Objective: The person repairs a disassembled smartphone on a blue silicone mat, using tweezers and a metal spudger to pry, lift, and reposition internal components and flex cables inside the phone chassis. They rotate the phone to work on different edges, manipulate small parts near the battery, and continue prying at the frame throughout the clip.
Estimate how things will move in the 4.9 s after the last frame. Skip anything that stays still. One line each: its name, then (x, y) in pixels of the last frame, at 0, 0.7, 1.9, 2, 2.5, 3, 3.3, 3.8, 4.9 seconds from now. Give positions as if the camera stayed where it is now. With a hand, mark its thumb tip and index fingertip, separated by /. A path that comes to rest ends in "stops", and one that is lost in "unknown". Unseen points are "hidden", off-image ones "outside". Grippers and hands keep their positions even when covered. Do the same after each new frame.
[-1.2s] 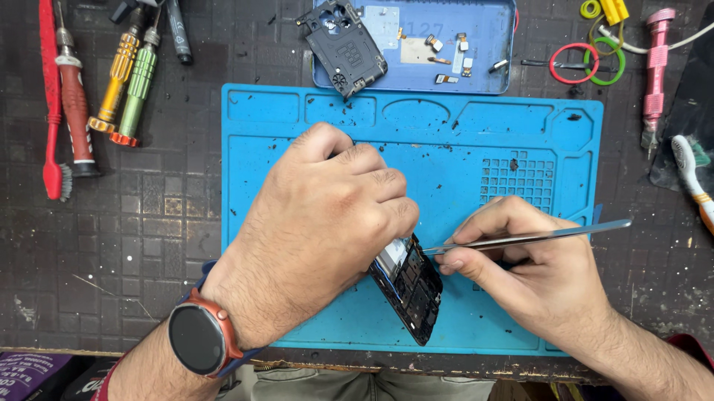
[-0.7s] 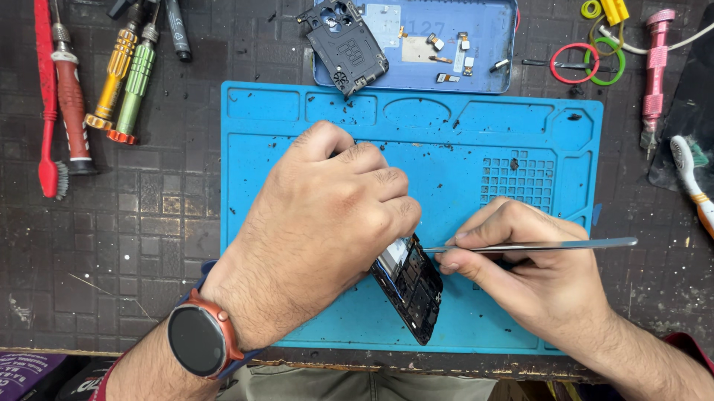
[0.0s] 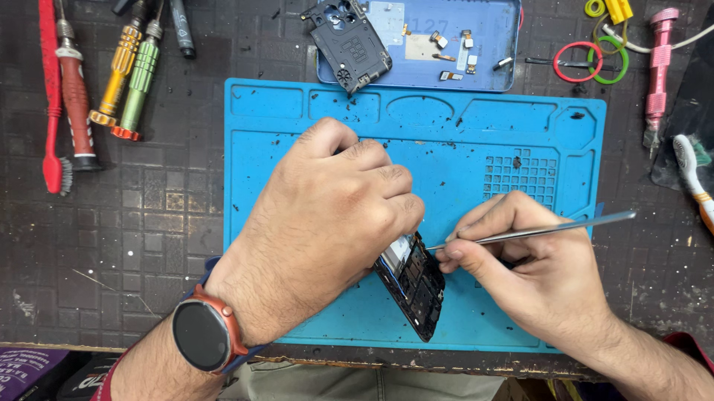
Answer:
metal tweezers: (531, 232) (538, 234) (523, 205) (522, 207) (524, 210) (515, 198) (521, 192) (521, 204) (533, 234)
left hand: (388, 218)/(380, 229) (391, 220)/(386, 225) (391, 217)/(382, 227) (391, 217)/(382, 228) (397, 219)/(388, 226) (399, 213)/(390, 228) (401, 216)/(389, 226) (401, 220)/(392, 228) (402, 235)/(401, 228)
right hand: (459, 248)/(471, 246) (467, 254)/(477, 235) (459, 242)/(458, 232) (458, 243)/(456, 232) (461, 245)/(459, 236) (459, 244)/(456, 245) (462, 235)/(460, 227) (463, 248)/(458, 247) (460, 264)/(465, 243)

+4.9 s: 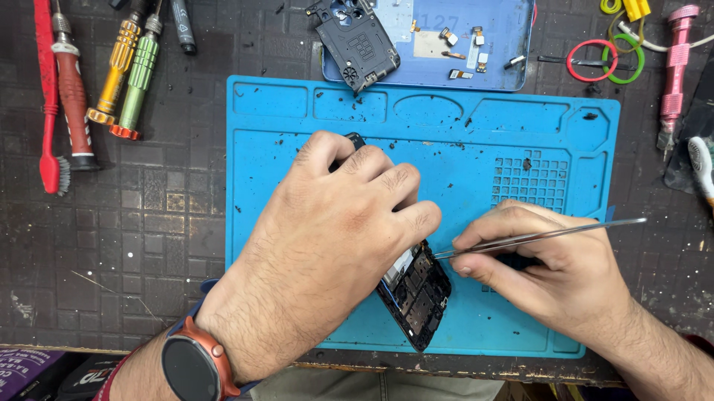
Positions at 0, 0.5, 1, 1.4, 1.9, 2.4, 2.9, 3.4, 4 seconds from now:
metal tweezers: (540, 236) (541, 235) (556, 215) (591, 203) (648, 152) (664, 163) (649, 158) (666, 162) (598, 134)
opened black smartphone chassis: (411, 283) (411, 284) (410, 284) (411, 283) (411, 281) (411, 282) (412, 281) (410, 280) (407, 252)
left hand: (407, 237)/(406, 229) (410, 237)/(406, 230) (410, 240)/(408, 232) (393, 249)/(408, 226) (374, 268)/(407, 223) (377, 257)/(406, 226) (376, 272)/(409, 223) (375, 274)/(409, 222) (380, 243)/(470, 181)
right hand: (464, 265)/(470, 244) (465, 256)/(470, 249) (476, 245)/(480, 257) (504, 222)/(504, 208) (572, 165)/(614, 142) (582, 163)/(640, 146) (590, 153)/(605, 139) (566, 173)/(617, 160) (558, 180)/(543, 161)

